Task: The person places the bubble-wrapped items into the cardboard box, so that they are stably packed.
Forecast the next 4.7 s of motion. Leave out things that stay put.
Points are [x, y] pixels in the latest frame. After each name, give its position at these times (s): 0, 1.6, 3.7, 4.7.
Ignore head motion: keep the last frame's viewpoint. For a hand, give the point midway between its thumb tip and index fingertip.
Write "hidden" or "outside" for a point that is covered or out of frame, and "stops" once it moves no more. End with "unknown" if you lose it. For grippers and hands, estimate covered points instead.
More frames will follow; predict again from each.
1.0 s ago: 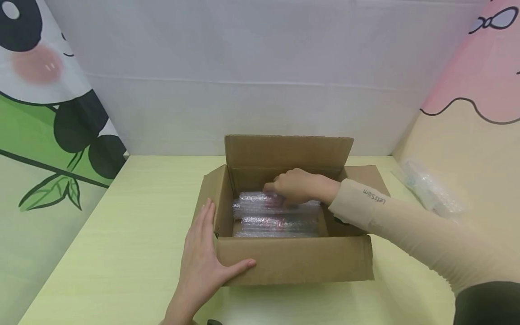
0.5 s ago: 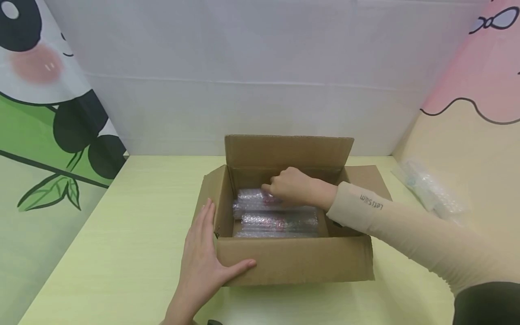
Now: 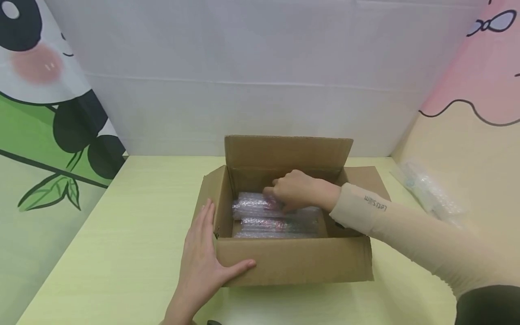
bubble-wrapped pinkish roll: hidden [462, 264] [457, 265] [456, 208]
right hand: [268, 204] [411, 176] [434, 246] [444, 201]

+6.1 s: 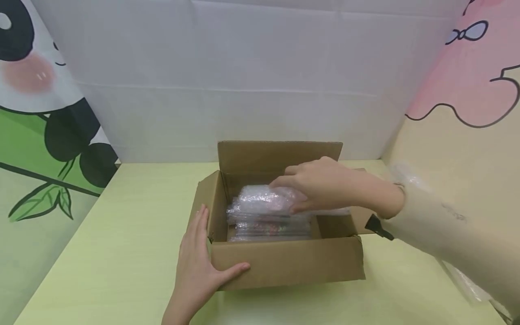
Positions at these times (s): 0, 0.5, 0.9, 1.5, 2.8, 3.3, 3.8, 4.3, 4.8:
bubble-wrapped pinkish roll: [288, 200] [276, 224] [277, 228] [280, 229] stops
thick bubble-wrapped pink roll: [467, 283] [467, 283] [467, 283] [467, 283] [467, 283] [450, 252] [450, 255] [449, 250] [438, 205]
right hand: [275, 202] [256, 224] [258, 227] [262, 225] [416, 207] [435, 240] [433, 244] [433, 237] [425, 201]

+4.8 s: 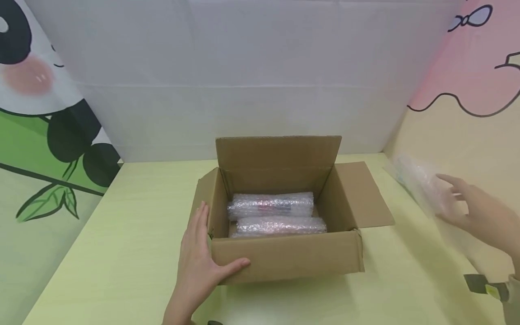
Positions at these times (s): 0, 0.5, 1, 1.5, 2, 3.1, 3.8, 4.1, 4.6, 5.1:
thick bubble-wrapped pink roll: [437, 199] [370, 161] [292, 196] [282, 216] stops
right hand: [427, 194] [362, 169] [279, 198] [263, 218] [275, 185] [404, 162] [406, 182] [410, 181] [414, 185] [419, 185]

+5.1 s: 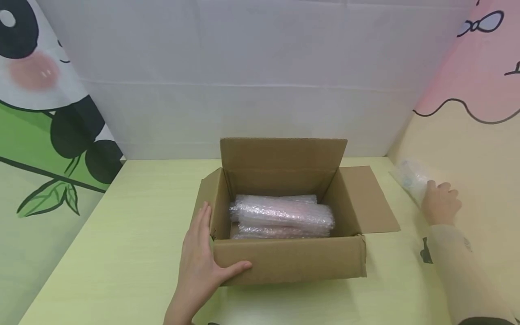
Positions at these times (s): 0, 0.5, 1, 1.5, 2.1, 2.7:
bubble-wrapped white and blue item: [423, 186] [424, 179] [438, 150] [386, 137] [286, 190] [281, 196]
right hand: [423, 191] [427, 184] [445, 152] [409, 139] [302, 184] [297, 194]

